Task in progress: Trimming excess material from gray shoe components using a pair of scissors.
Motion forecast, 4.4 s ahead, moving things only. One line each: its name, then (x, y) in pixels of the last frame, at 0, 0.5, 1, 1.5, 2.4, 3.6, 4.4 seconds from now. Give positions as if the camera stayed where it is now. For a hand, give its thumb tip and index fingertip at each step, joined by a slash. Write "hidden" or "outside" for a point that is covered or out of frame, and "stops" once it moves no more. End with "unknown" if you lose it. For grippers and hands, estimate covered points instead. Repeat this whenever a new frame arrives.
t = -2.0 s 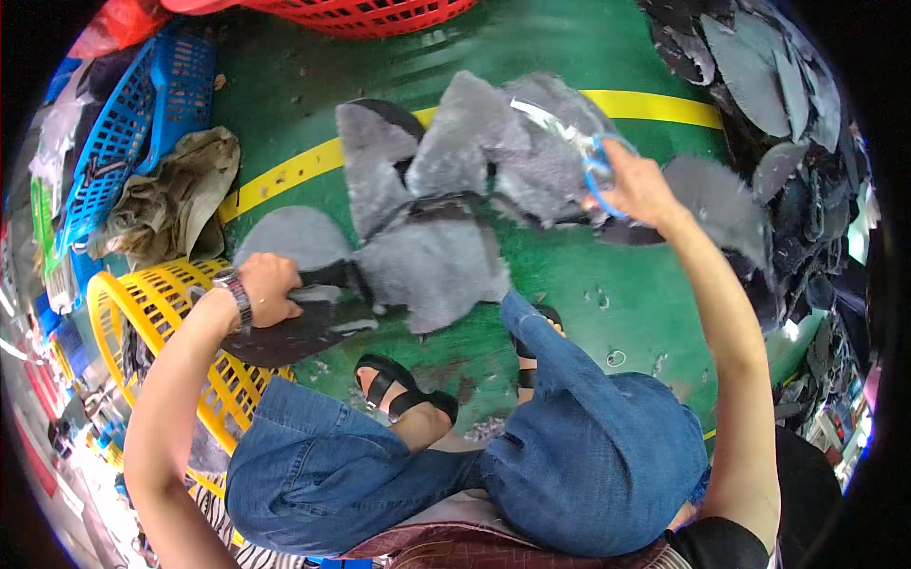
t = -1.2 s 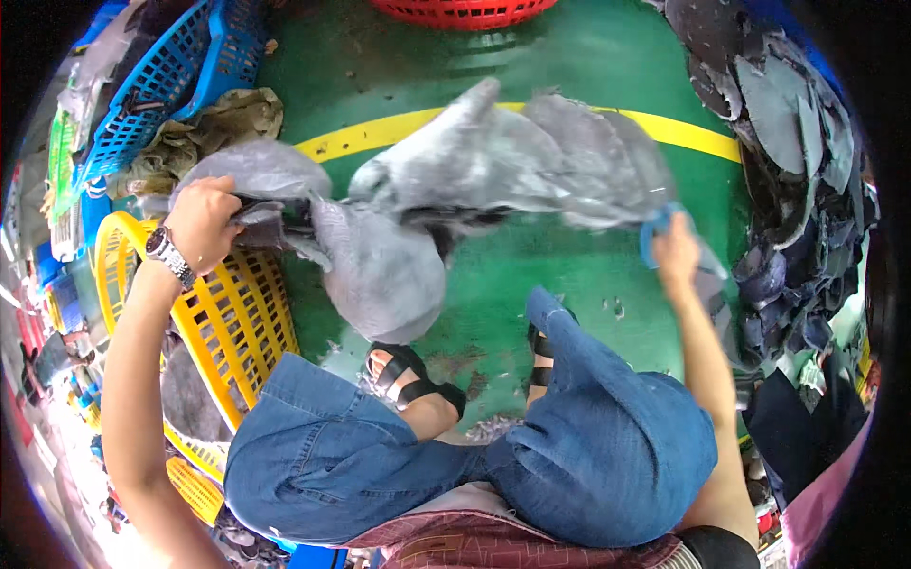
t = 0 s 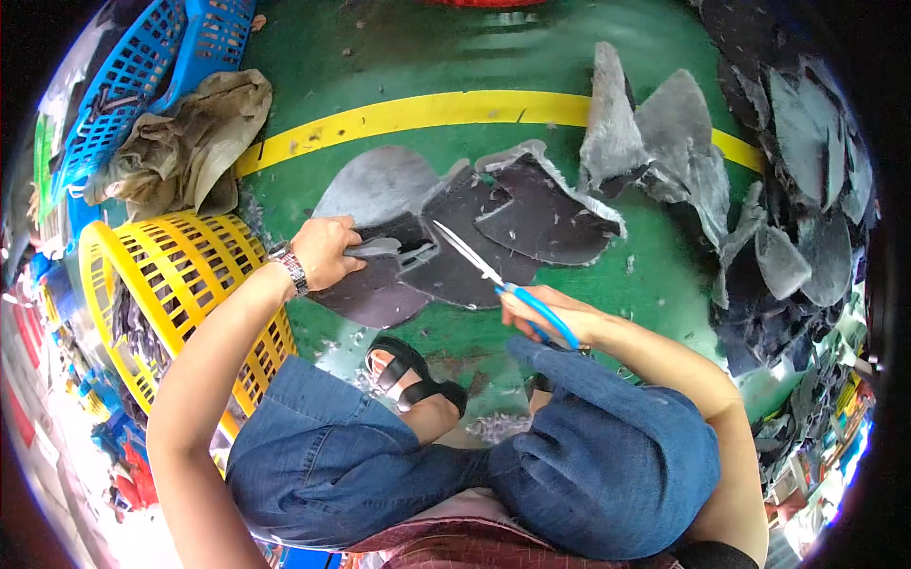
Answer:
blue-handled scissors: (505, 287) (474, 271) (458, 261) (463, 257) (516, 226) (822, 191) (485, 251)
stack of gray fur-lined shoe pieces: (387, 242) (375, 244) (391, 273) (390, 292) (39, 371) hidden hidden
stack of gray fur-lined shoe pieces: (548, 211) (548, 211) (548, 211) (548, 211) (548, 211) (521, 273) (467, 241)
stack of gray fur-lined shoe pieces: (683, 156) (683, 156) (683, 156) (683, 156) (683, 156) (727, 179) (704, 159)
left hand: (358, 267)/(352, 252) (353, 271)/(344, 256) (393, 278)/(375, 270) (388, 286)/(375, 279) (54, 399)/(55, 403) (438, 251)/(436, 233) (419, 205)/(396, 209)
right hand: (502, 304)/(511, 324) (467, 275)/(485, 312) (452, 267)/(463, 303) (461, 276)/(490, 270) (518, 231)/(521, 260) (813, 205)/(825, 194) (473, 255)/(494, 289)

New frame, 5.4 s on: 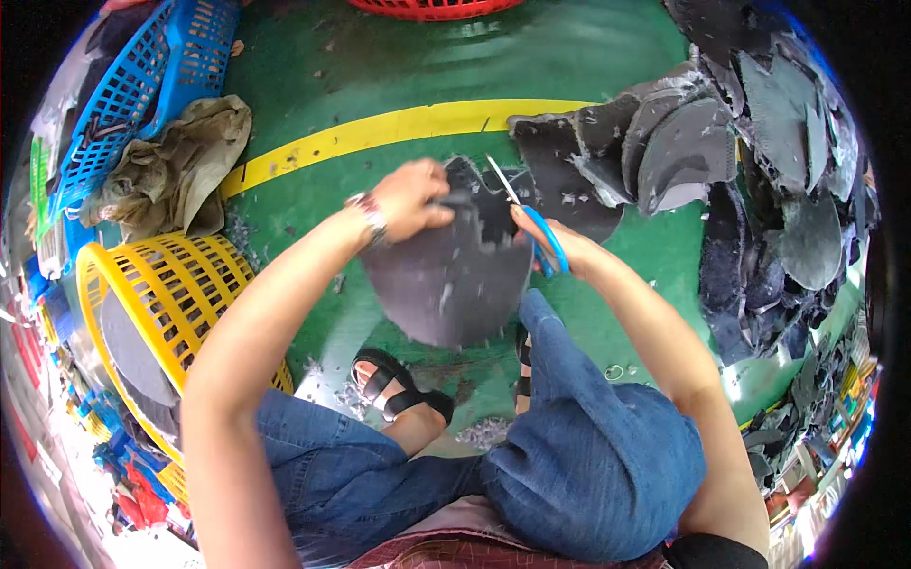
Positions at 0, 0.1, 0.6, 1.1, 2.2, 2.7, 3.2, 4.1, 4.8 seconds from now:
blue-handled scissors: (524, 211) (509, 202) (564, 248) (587, 294) (652, 291) (656, 187) (479, 284) (524, 256) (531, 238)
stack of gray fur-lined shoe pieces: (448, 263) (446, 242) (495, 243) (455, 246) (542, 233) (342, 246) (338, 259) (115, 415) hidden
stack of gray fur-lined shoe pieces: (662, 149) (662, 149) (662, 149) (635, 179) (646, 174) (560, 215) (551, 231) stops
left hand: (447, 222)/(440, 203) (451, 189)/(448, 172) (488, 227)/(496, 202) (462, 212)/(463, 200) (560, 203)/(560, 183) (361, 237)/(367, 234) (354, 251)/(363, 246) (139, 449)/(131, 439) (455, 214)/(450, 143)
right hand: (516, 206)/(519, 247) (502, 197)/(509, 241) (548, 253)/(550, 270) (578, 309)/(587, 320) (644, 273)/(657, 276) (654, 211)/(668, 205) (475, 301)/(488, 311) (512, 280)/(517, 285) (536, 239)/(523, 277)

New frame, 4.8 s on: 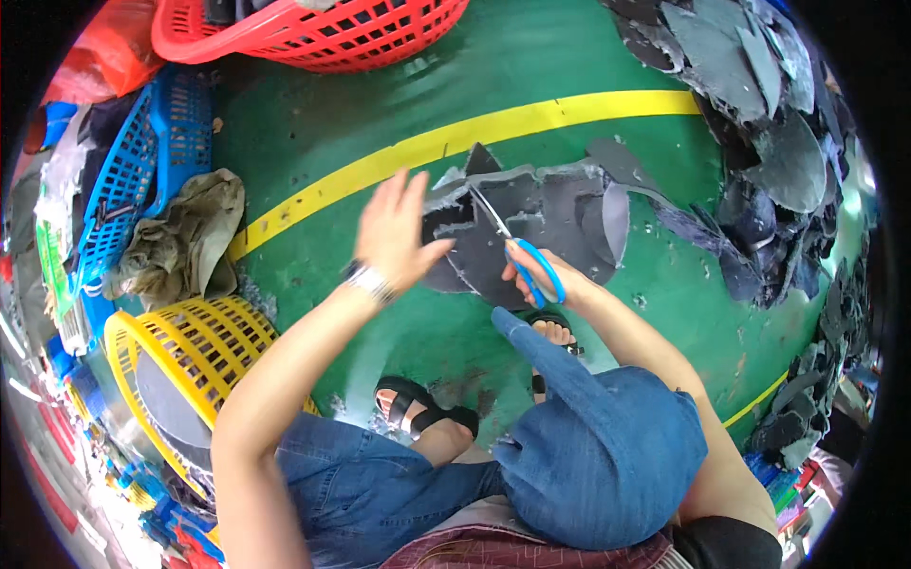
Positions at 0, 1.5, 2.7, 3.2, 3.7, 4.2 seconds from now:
blue-handled scissors: (512, 242) (516, 243) (518, 270) (587, 268) (575, 278) (705, 242)
stack of gray fur-lined shoe pieces: (534, 230) (485, 256) (455, 277) (172, 316) (170, 405) hidden
dark purple furry insole: (686, 225) (686, 225) (619, 244) (619, 222) stops
left hand: (435, 235)/(415, 172) (477, 220)/(475, 208) (448, 266)/(444, 253) (125, 348)/(116, 323) (198, 408)/(181, 399) (201, 228)/(201, 200)
right hand: (514, 242)/(515, 280) (511, 248)/(513, 267) (518, 285)/(519, 287) (567, 286)/(565, 299) (570, 292)/(582, 280) (702, 269)/(719, 258)

